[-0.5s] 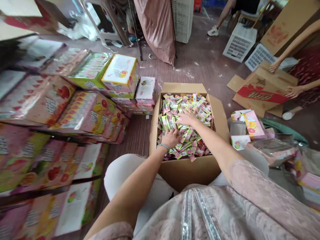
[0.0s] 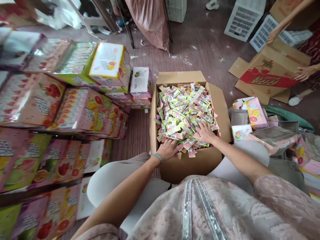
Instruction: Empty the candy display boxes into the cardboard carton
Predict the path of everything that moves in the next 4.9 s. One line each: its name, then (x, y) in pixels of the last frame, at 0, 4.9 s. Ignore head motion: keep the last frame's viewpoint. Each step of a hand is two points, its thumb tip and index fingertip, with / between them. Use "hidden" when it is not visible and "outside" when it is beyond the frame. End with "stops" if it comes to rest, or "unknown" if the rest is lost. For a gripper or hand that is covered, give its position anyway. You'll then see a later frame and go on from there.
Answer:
pink and yellow grapefruit candy box: (110, 65) (180, 108)
left hand: (178, 146)/(179, 143) (163, 107)/(166, 105)
right hand: (193, 135)/(195, 129) (206, 98)/(203, 106)

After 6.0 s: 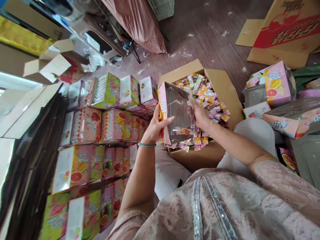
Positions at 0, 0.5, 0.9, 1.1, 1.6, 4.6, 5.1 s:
pink and yellow grapefruit candy box: (176, 115) (158, 117) (148, 124) (153, 126) (149, 123) hidden hidden
left hand: (172, 117)/(165, 102) (152, 113)/(148, 109) (136, 122)/(137, 120) (143, 123)/(144, 121) (142, 122)/(142, 121) (137, 110)/(140, 113) (138, 115)/(142, 115)
right hand: (189, 93)/(189, 104) (172, 136)/(180, 129) (191, 116)/(193, 106) (190, 120)/(188, 108) (181, 110)/(176, 101) (138, 93)/(143, 92) unknown

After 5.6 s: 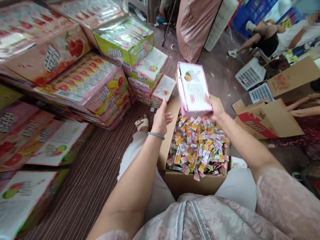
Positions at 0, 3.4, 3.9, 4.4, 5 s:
purple passion fruit candy box: (194, 89) (217, 127) (219, 123) (225, 124) (214, 94)
left hand: (167, 100)/(171, 107) (194, 108)/(203, 107) (196, 110)/(203, 103) (210, 122)/(209, 107) (183, 97)/(193, 95)
right hand: (199, 96)/(196, 99) (240, 140)/(239, 126) unknown

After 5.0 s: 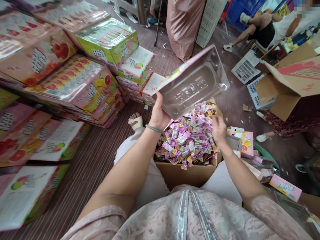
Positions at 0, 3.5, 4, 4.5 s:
brown cardboard carton: (186, 141) (184, 138) (190, 127) (193, 119)
left hand: (157, 87)/(172, 86) (149, 149)/(144, 148) (158, 129)/(154, 128) (162, 121)/(162, 131)
right hand: (212, 115)/(209, 113) (210, 150)/(212, 143) (213, 141)/(216, 133) unknown

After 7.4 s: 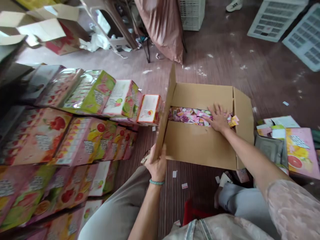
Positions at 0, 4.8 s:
brown cardboard carton: (201, 123) (191, 127)
left hand: (162, 146)/(157, 142) (193, 151)/(197, 137)
right hand: (205, 115)/(208, 107) outside

